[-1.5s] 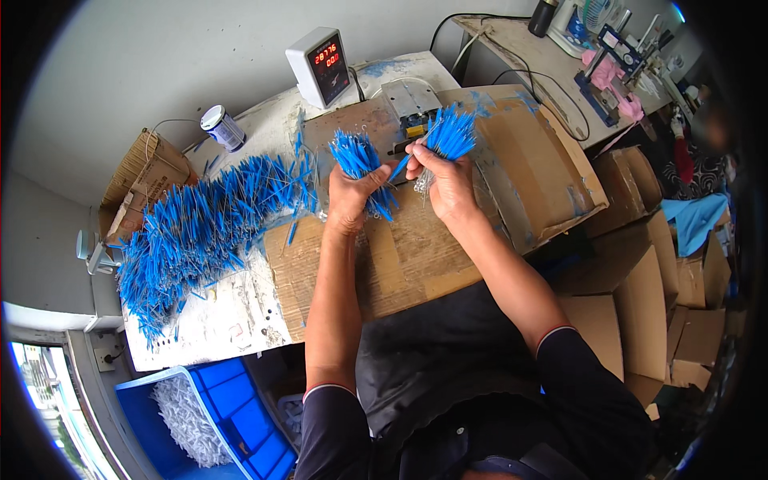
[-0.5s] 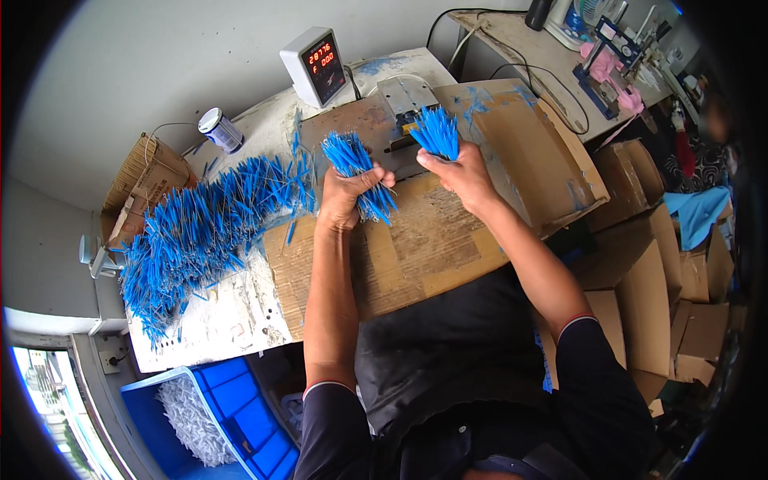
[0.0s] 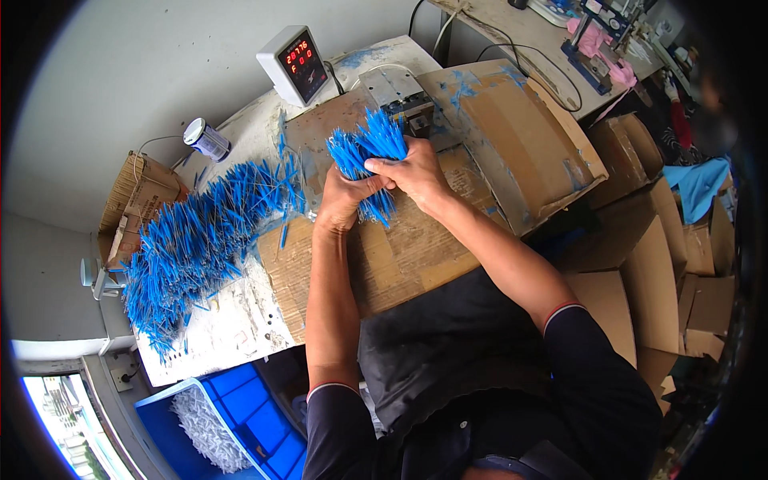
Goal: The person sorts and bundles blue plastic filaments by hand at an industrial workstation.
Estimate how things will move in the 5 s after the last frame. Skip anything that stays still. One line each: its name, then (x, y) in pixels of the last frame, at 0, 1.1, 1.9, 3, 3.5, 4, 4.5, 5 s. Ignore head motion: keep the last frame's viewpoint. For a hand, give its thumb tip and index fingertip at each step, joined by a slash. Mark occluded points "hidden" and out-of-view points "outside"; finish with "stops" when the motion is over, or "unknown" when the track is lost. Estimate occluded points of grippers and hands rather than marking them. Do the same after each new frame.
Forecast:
bundle of blue plastic filaments: (359, 175) (352, 171) (320, 172) (355, 171) (344, 173) stops
bundle of blue plastic filaments: (388, 143) (393, 142) (447, 125) (445, 123) (405, 161) (391, 146) (410, 139) (420, 148)
left hand: (390, 177)/(380, 159) (380, 167)/(368, 148) (323, 151)/(314, 147) (382, 163)/(368, 151) (371, 167)/(358, 153) (379, 171)/(371, 162) (380, 169)/(369, 158) (375, 165)/(360, 144)
right hand: (368, 163)/(373, 156) (370, 161)/(373, 155) (416, 125)/(419, 112) (415, 116)/(419, 109) (406, 158)/(405, 141) (372, 168)/(377, 167) (388, 151)/(389, 154) (400, 165)/(401, 160)

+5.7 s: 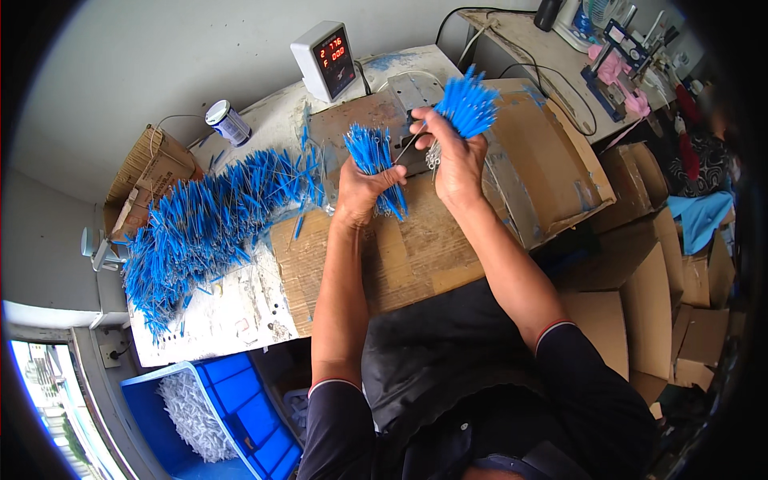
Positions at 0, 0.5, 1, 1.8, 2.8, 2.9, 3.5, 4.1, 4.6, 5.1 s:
bundle of blue plastic filaments: (376, 168) (384, 178) (381, 176) (387, 180) (383, 181) (379, 183) (382, 182) (381, 180) (382, 179) (378, 174)
bundle of blue plastic filaments: (461, 118) (424, 133) (450, 120) (409, 151) (440, 132) (435, 132) (439, 136) (434, 145) stops
left hand: (405, 169)/(390, 150) (412, 184)/(410, 165) (408, 180)/(401, 159) (412, 182)/(401, 152) (405, 185)/(406, 159) (404, 185)/(408, 162) (402, 184)/(407, 165) (403, 178)/(406, 169) (406, 178)/(407, 167) (405, 174)/(404, 163)
right hand: (431, 116)/(430, 117) (400, 149)/(401, 149) (424, 121)/(422, 124) (396, 161)/(400, 158) (409, 144)/(413, 143) (407, 146)/(411, 144) (413, 147)/(414, 148) (410, 163)/(412, 158) (406, 171)/(410, 167) (408, 168)/(409, 165)

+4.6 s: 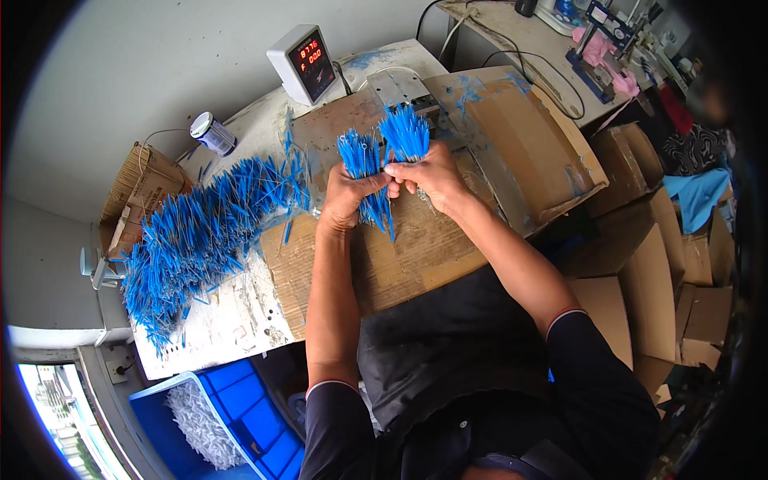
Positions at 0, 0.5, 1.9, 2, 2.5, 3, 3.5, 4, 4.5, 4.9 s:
bundle of blue plastic filaments: (366, 179) (362, 174) (333, 164) (330, 165) (370, 174) (350, 171) (343, 174) (361, 177) stops
bundle of blue plastic filaments: (408, 144) (413, 144) (433, 147) (431, 158) (446, 133) (458, 143) (438, 146) (394, 140) (412, 137) (419, 134)
left hand: (390, 176)/(390, 165) (389, 172)/(386, 161) (352, 151)/(344, 149) (350, 152)/(343, 150) (394, 168)/(389, 157) (376, 164)/(369, 158) (367, 166)/(362, 157) (384, 175)/(380, 156) (384, 170)/(377, 156) (379, 165)/(366, 152)
right hand: (389, 169)/(393, 165) (390, 166)/(392, 163) (412, 157)/(412, 150) (408, 170)/(408, 162) (415, 144)/(419, 137) (431, 156)/(433, 147) (419, 159)/(416, 150) (378, 159)/(382, 153) (388, 151)/(389, 152) (398, 140)/(397, 135)

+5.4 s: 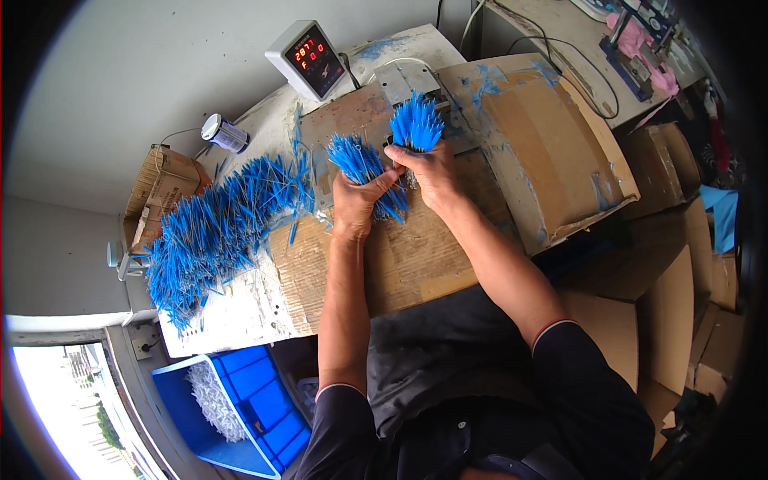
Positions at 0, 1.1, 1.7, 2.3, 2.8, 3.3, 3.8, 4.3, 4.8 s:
bundle of blue plastic filaments: (366, 175) (335, 181) (340, 178) (326, 177) (377, 175) (384, 175) (367, 175) (328, 178) (288, 207)
bundle of blue plastic filaments: (416, 133) (391, 156) (415, 150) (437, 147) (429, 143) (422, 149) (433, 162) (473, 148) (422, 174)
left hand: (397, 173)/(384, 160) (344, 162)/(343, 157) (352, 160)/(353, 154) (341, 162)/(334, 155) (401, 188)/(394, 171) (403, 191)/(395, 172) (393, 186)/(384, 178) (360, 177)/(350, 168) (305, 185)/(299, 179)
right hand: (388, 149)/(394, 142) (378, 179)/(373, 160) (398, 174)/(399, 170) (421, 172)/(426, 167) (412, 167)/(420, 167) (405, 173)/(412, 171) (406, 188)/(410, 169) (429, 154)/(435, 147) (404, 192)/(403, 189)

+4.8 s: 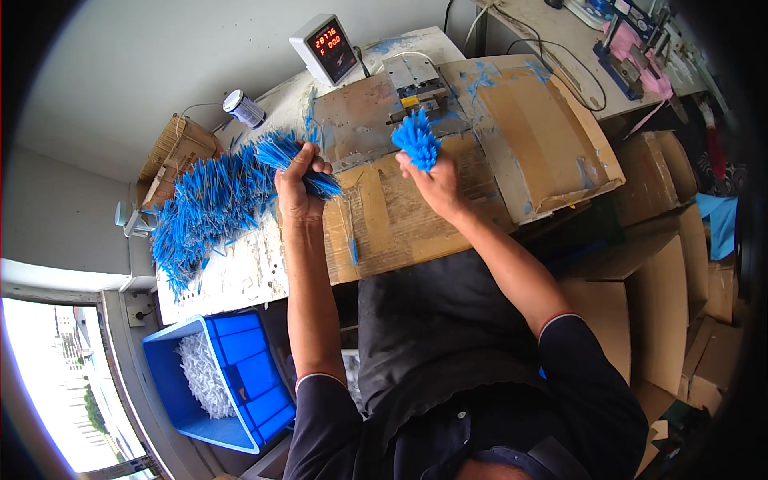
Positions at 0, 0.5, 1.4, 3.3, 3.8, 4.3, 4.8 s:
bundle of blue plastic filaments: (296, 166) (277, 183) (333, 161) (318, 164) (318, 166) (338, 165) (328, 160)
bundle of blue plastic filaments: (418, 145) (355, 249) (359, 137) (392, 133) (404, 128) (414, 121) (364, 153)
left hand: (313, 147)/(309, 143) (277, 163)/(281, 159) (339, 152)/(343, 137) (316, 149)/(311, 144) (329, 149)/(321, 145) (350, 149)/(345, 145) (338, 148)/(341, 142)
right hand: (401, 161)/(400, 158) (356, 237)/(352, 235) (351, 160)/(354, 156) (375, 153)/(378, 146) (380, 147)/(385, 141) (388, 130)/(387, 126) (362, 168)/(361, 157)

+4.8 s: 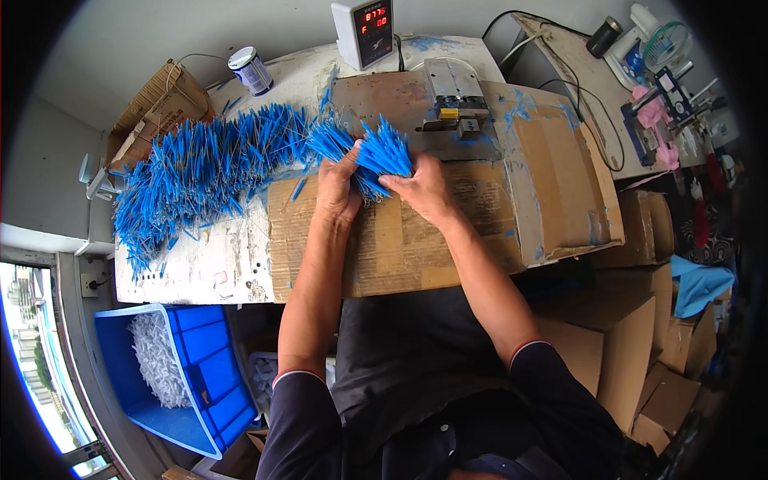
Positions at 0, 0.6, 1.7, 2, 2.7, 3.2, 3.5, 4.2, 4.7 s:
bundle of blue plastic filaments: (344, 156) (352, 160) (351, 162) (344, 164) (366, 173) (367, 174) (366, 174) (366, 170) (355, 163)
bundle of blue plastic filaments: (388, 157) (416, 145) (435, 165) (415, 160) (418, 115) (411, 121) (422, 124) (433, 132) (459, 133)
left hand: (361, 145)/(363, 139) (376, 156)/(375, 143) (375, 159)/(370, 138) (371, 158)/(365, 140) (392, 177)/(394, 160) (394, 177)/(397, 159) (392, 174)/(394, 156) (389, 168)/(387, 155) (375, 157)/(370, 143)
right hand: (382, 174)/(383, 161) (401, 168)/(402, 166) (428, 185)/(429, 180) (403, 184)/(404, 178) (391, 132)/(399, 129) (388, 146)/(393, 138) (395, 146)/(401, 135) (405, 145)/(408, 134) (423, 132)/(437, 124)

